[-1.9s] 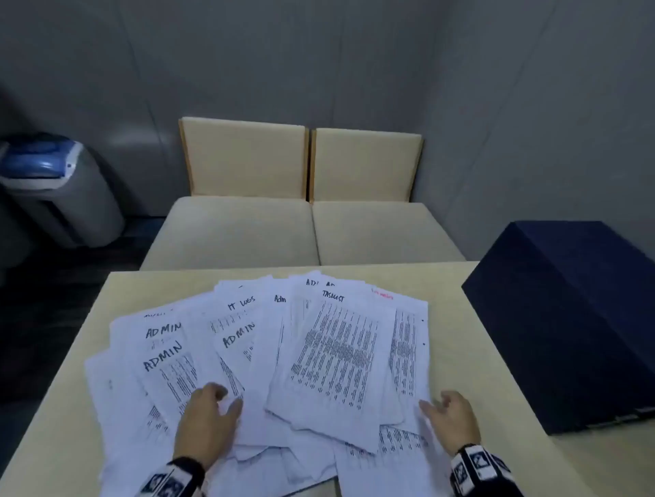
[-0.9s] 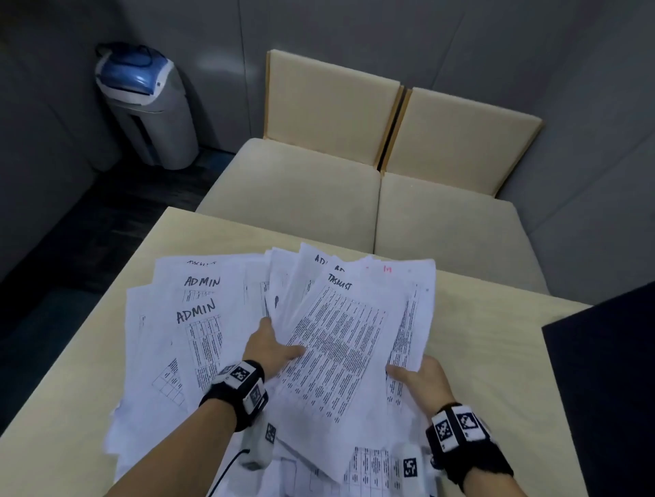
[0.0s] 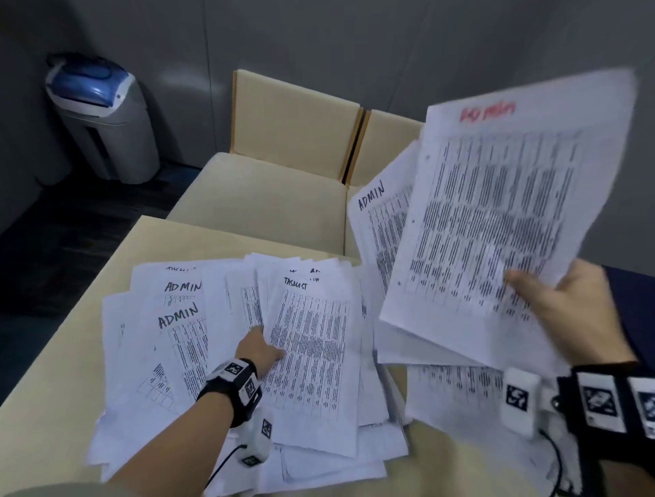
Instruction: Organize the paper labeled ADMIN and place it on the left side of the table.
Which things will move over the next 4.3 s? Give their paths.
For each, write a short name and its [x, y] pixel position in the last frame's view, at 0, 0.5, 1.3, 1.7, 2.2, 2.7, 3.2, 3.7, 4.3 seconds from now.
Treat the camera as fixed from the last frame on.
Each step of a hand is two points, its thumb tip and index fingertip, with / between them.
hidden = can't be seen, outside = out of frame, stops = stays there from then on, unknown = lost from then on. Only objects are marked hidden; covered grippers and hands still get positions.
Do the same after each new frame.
stack of printed papers marked ADMIN: [481, 236] [404, 285] [394, 302] [356, 310] [324, 359] [316, 358] [327, 358] [407, 310] [353, 254]
left hand: [282, 353]/[261, 332] [263, 321]/[270, 325] [287, 290]/[283, 305] [323, 277]/[289, 229] [277, 314]/[238, 309] [259, 327]/[214, 321] [273, 324]/[227, 321] [298, 291]/[268, 295] [300, 279]/[281, 250]
right hand: [508, 270]/[508, 258] [431, 296]/[433, 279] [420, 327]/[424, 313] [372, 346]/[376, 339] [371, 336]/[370, 333] [363, 331]/[370, 320] [380, 332]/[387, 342] [469, 299]/[479, 297] [402, 272]/[407, 275]

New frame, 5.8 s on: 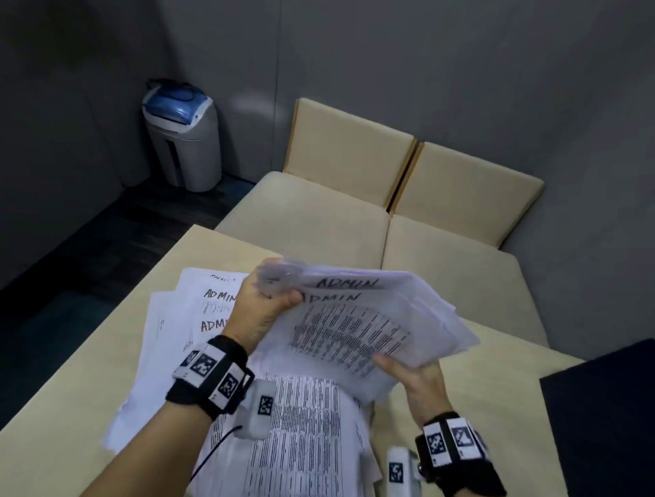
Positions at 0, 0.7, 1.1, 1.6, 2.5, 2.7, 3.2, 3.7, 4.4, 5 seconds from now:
stack of printed papers marked ADMIN: [353, 323] [346, 329] [352, 310] [352, 309] [357, 302] [359, 300] [379, 374] [481, 430] [482, 390] [482, 390]
stack of printed papers marked ADMIN: [256, 400] [256, 400] [256, 400] [256, 400] [256, 400] [256, 400] [256, 400] [256, 400] [304, 423] [252, 384]
left hand: [309, 299]/[299, 269] [245, 255]/[284, 290] [264, 231]/[313, 241] [311, 336]/[287, 275] [324, 303]/[308, 275] [326, 296]/[313, 288] [351, 375]/[347, 358] [408, 406]/[392, 397] [248, 385]/[221, 384] [231, 367]/[199, 342]
right hand: [375, 358]/[388, 329] [380, 343]/[388, 326] [375, 330]/[392, 306] [380, 316]/[390, 302] [361, 348]/[370, 327] [370, 332]/[377, 327] [415, 411]/[412, 371] [556, 464]/[539, 430] [358, 391]/[376, 390] [360, 376]/[364, 373]

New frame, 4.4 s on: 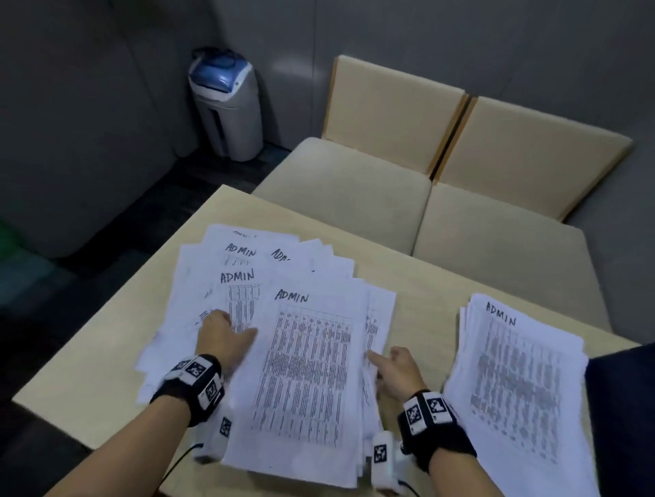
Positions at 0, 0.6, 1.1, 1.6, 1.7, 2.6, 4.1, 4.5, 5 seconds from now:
stack of printed papers marked ADMIN: [281, 359] [277, 334] [354, 252] [263, 344] [260, 342] [241, 316] [262, 287] [236, 301] [259, 274]
left hand: [257, 331]/[233, 328] [245, 315]/[218, 291] [242, 317]/[226, 287] [222, 309]/[214, 302] [222, 315]/[216, 315] [229, 294]/[211, 280] [242, 273]/[244, 260] [215, 292]/[191, 282] [244, 293]/[246, 262]
right hand: [363, 347]/[386, 351] [365, 333]/[371, 332] [457, 241]/[470, 249] [343, 361]/[342, 354] [343, 366]/[341, 364] [286, 312]/[306, 306] [314, 311]/[333, 311] [274, 300]/[295, 289] [322, 310]/[340, 299]

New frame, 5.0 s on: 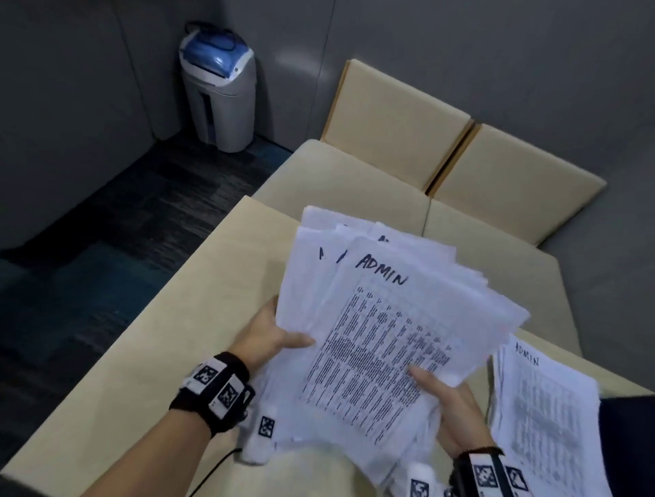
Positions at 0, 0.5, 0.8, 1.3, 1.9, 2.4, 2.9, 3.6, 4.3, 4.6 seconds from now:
stack of printed papers marked ADMIN: [374, 348] [442, 301] [431, 318] [416, 335] [419, 333] [413, 337] [413, 311] [431, 303] [432, 308] [419, 307]
left hand: [317, 348]/[305, 304] [377, 287]/[358, 246] [377, 288]/[367, 251] [389, 294]/[364, 248] [387, 283]/[362, 236] [342, 216]/[363, 220] [378, 303]/[355, 252] [404, 295]/[368, 265] [404, 201]/[401, 207] [355, 198]/[374, 217]
right hand: [408, 372]/[412, 354] [473, 349]/[479, 341] [455, 350]/[477, 351] [463, 356]/[457, 332] [460, 370]/[468, 328] [456, 355]/[461, 329] [464, 324]/[474, 305] [451, 331]/[461, 318] [439, 344]/[460, 315] [438, 330]/[452, 314]

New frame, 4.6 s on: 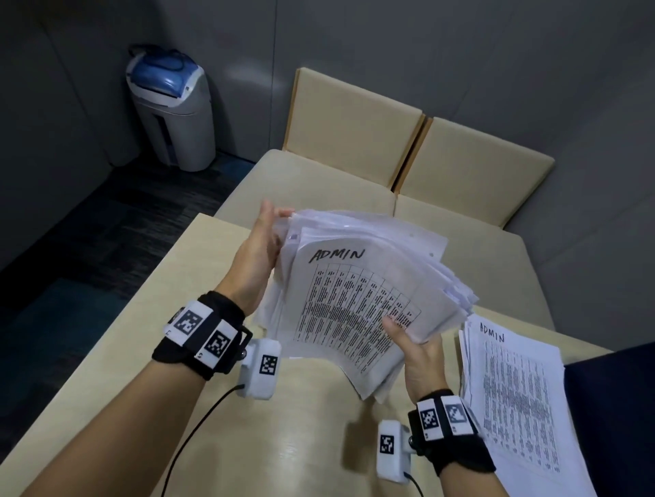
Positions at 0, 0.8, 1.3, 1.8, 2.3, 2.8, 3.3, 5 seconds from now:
stack of printed papers marked ADMIN: [360, 302] [388, 317] [516, 417] [527, 425] [511, 448] [517, 461] [528, 477] [520, 459]
left hand: [279, 204]/[306, 220] [348, 305]/[332, 305] [467, 382]/[461, 364] [498, 409]/[470, 391] [469, 404]/[432, 401] [458, 405]/[448, 410] [475, 411]/[483, 414] [465, 396]/[453, 418]
right hand: [386, 321]/[397, 304] [410, 340]/[414, 335] [567, 440]/[565, 420] [554, 430]/[567, 427] [545, 431]/[564, 437] [590, 464]/[598, 466] [584, 459]/[580, 436] [599, 478]/[603, 475]

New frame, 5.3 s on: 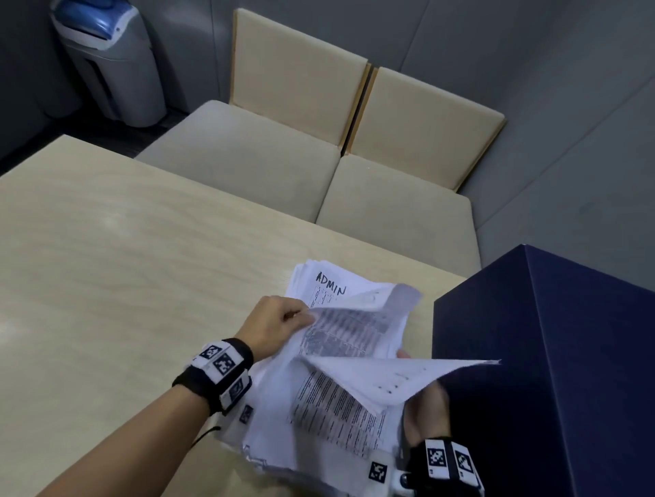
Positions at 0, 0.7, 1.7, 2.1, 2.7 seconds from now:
left hand: [314, 316]/[304, 331] [291, 312]/[272, 331] [298, 299]/[290, 310] [308, 299]/[294, 321] [273, 310]/[267, 318]
right hand: [405, 370]/[401, 363] [400, 381]/[401, 374] [401, 373]/[397, 365] [404, 379]/[411, 366] [416, 385]/[403, 373]

